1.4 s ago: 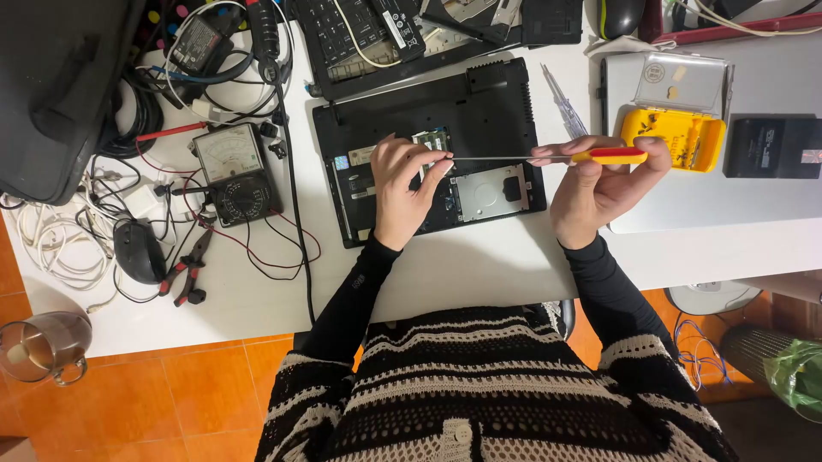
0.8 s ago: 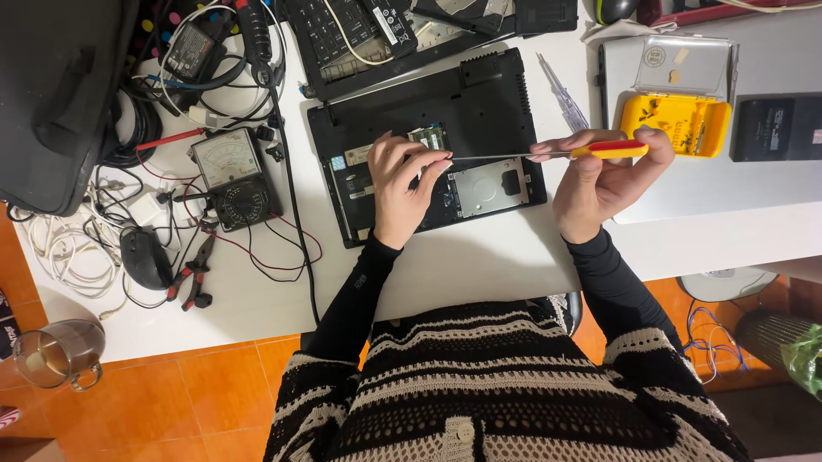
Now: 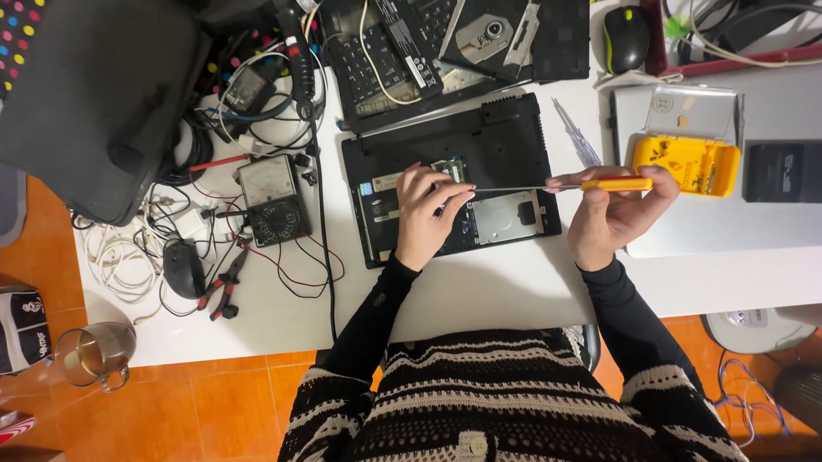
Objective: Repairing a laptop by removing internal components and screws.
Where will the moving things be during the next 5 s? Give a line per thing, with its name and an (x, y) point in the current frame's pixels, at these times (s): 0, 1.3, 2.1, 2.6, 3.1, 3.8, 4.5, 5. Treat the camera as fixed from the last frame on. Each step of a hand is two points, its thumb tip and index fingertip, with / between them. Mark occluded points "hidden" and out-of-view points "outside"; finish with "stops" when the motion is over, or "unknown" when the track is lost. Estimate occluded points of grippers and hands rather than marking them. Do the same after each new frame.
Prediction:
long screwdriver with red and yellow handle: (587, 186) (569, 194) (590, 185) (623, 165) (575, 179) (593, 170) stops
left hand: (472, 195)/(468, 187) (472, 201)/(469, 196) (483, 213)/(479, 197) (486, 249)/(491, 185) (482, 246)/(482, 195) (481, 250)/(481, 203) (480, 242)/(479, 199) (478, 239)/(476, 194)
right hand: (594, 187)/(636, 176) (575, 198)/(621, 179) (596, 187)/(657, 162) (629, 168)/(706, 130) (579, 181)/(621, 147) (594, 168)/(643, 125) (584, 168)/(631, 122) (590, 168)/(638, 124)

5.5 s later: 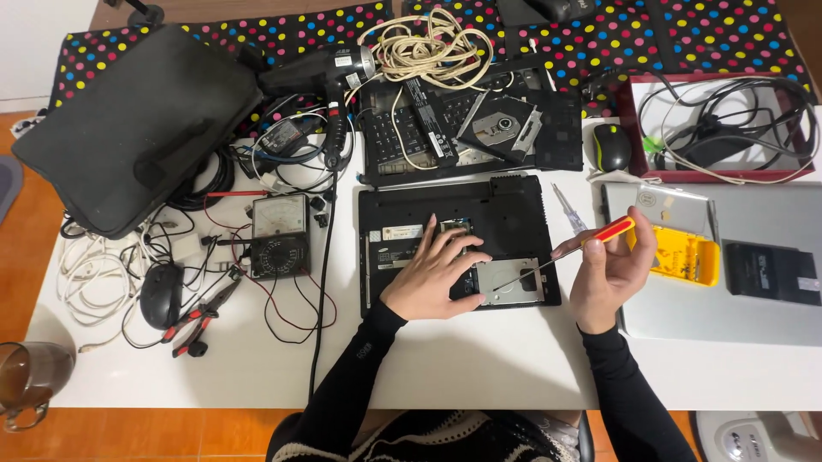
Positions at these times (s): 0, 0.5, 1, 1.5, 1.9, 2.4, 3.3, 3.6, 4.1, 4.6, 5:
long screwdriver with red and yellow handle: (588, 241) (586, 247) (582, 251) (593, 255) (579, 258) (574, 262) (562, 273) (560, 272) (552, 280) (549, 290) (548, 292)
left hand: (481, 302)/(484, 261) (479, 305)/(483, 264) (480, 305)/(484, 266) (483, 322)/(491, 255) (483, 317)/(492, 255) (482, 320)/(493, 255) (486, 318)/(491, 254) (484, 316)/(490, 252) (483, 322)/(488, 258) stops
right hand: (592, 241)/(629, 213) (586, 248)/(625, 220) (583, 251)/(617, 224) (601, 255)/(640, 231) (586, 258)/(625, 232) (581, 262)/(618, 237) (567, 282)/(604, 247) (567, 282)/(604, 246) (560, 289)/(593, 256) (562, 297)/(581, 267) (561, 300)/(579, 267)

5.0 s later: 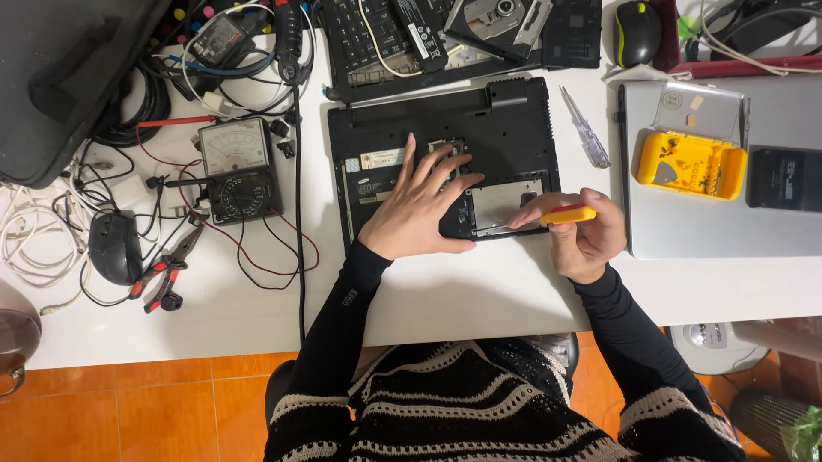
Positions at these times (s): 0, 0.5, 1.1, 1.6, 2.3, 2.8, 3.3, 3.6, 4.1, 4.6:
long screwdriver with red and yellow handle: (545, 219) (543, 210) (530, 219) (517, 215) (524, 211) (524, 216) (515, 237) stops
left hand: (472, 250)/(476, 178) (471, 241)/(477, 168) (470, 249)/(475, 177) (469, 254)/(474, 183) (470, 257)/(475, 188) (468, 258)/(470, 185) (464, 262)/(470, 191) stops
right hand: (559, 226)/(584, 189) (566, 215)/(591, 177) (531, 232)/(573, 190) (511, 224)/(539, 192) (520, 220)/(551, 183) (522, 228)/(554, 192) (526, 245)/(548, 218) (513, 263)/(552, 228) (528, 249)/(553, 232) (519, 248)/(554, 236)

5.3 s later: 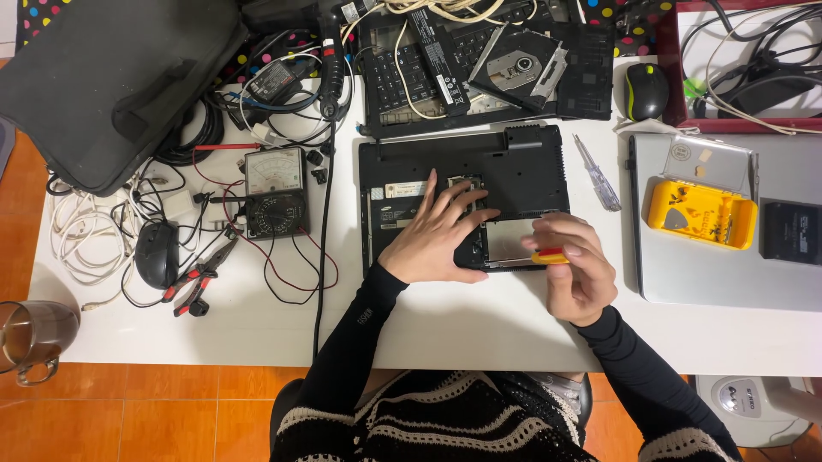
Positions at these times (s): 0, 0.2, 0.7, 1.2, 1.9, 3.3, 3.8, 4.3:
long screwdriver with red and yellow handle: (536, 258) (536, 258) (535, 259) (532, 260) (529, 263) (528, 267) stops
right hand: (546, 265)/(564, 242) (540, 272)/(565, 247) (545, 263)/(562, 250) (541, 264)/(558, 252) (528, 273)/(552, 254) (532, 272)/(553, 248) (521, 281)/(542, 253) (528, 272)/(550, 251)

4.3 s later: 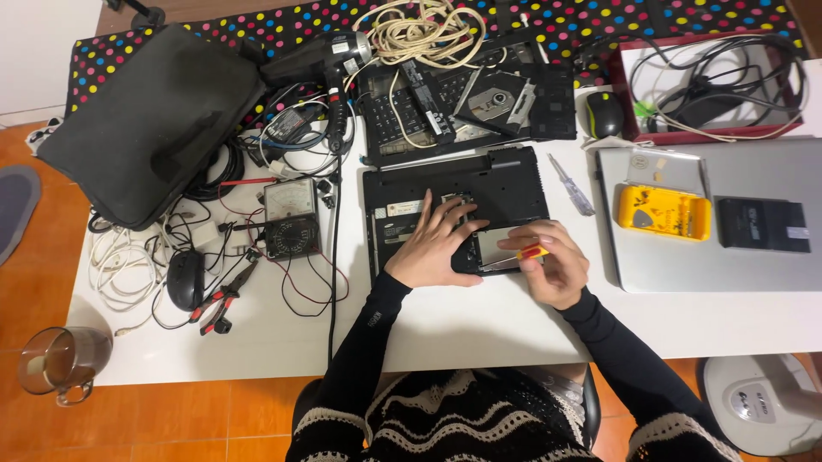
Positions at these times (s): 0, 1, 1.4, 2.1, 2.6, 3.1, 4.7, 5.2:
long screwdriver with red and yellow handle: (520, 254) (567, 229) (577, 221) (584, 216) (586, 214) (581, 213) hidden hidden
right hand: (523, 256)/(539, 232) (578, 231)/(607, 206) (590, 220)/(621, 197) (602, 213)/(632, 195) (601, 213)/(631, 194) (595, 210)/(628, 189) unknown

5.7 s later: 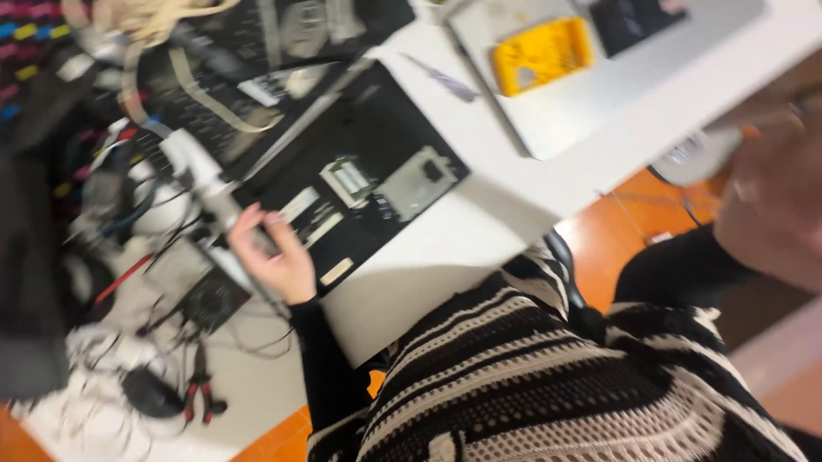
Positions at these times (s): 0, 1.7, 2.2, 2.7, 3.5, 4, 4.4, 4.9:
long screwdriver with red and yellow handle: hidden (703, 111) hidden hidden hidden (708, 77) (713, 82) (751, 105)
left hand: (271, 215)/(260, 214) (381, 277)/(321, 270) (382, 268)/(314, 264) (380, 277)/(307, 277) (384, 281)/(314, 280) (381, 277)/(309, 277) (384, 273)/(313, 269) (386, 262)/(316, 254)
right hand: outside/(813, 164) (711, 115)/(735, 110) unknown

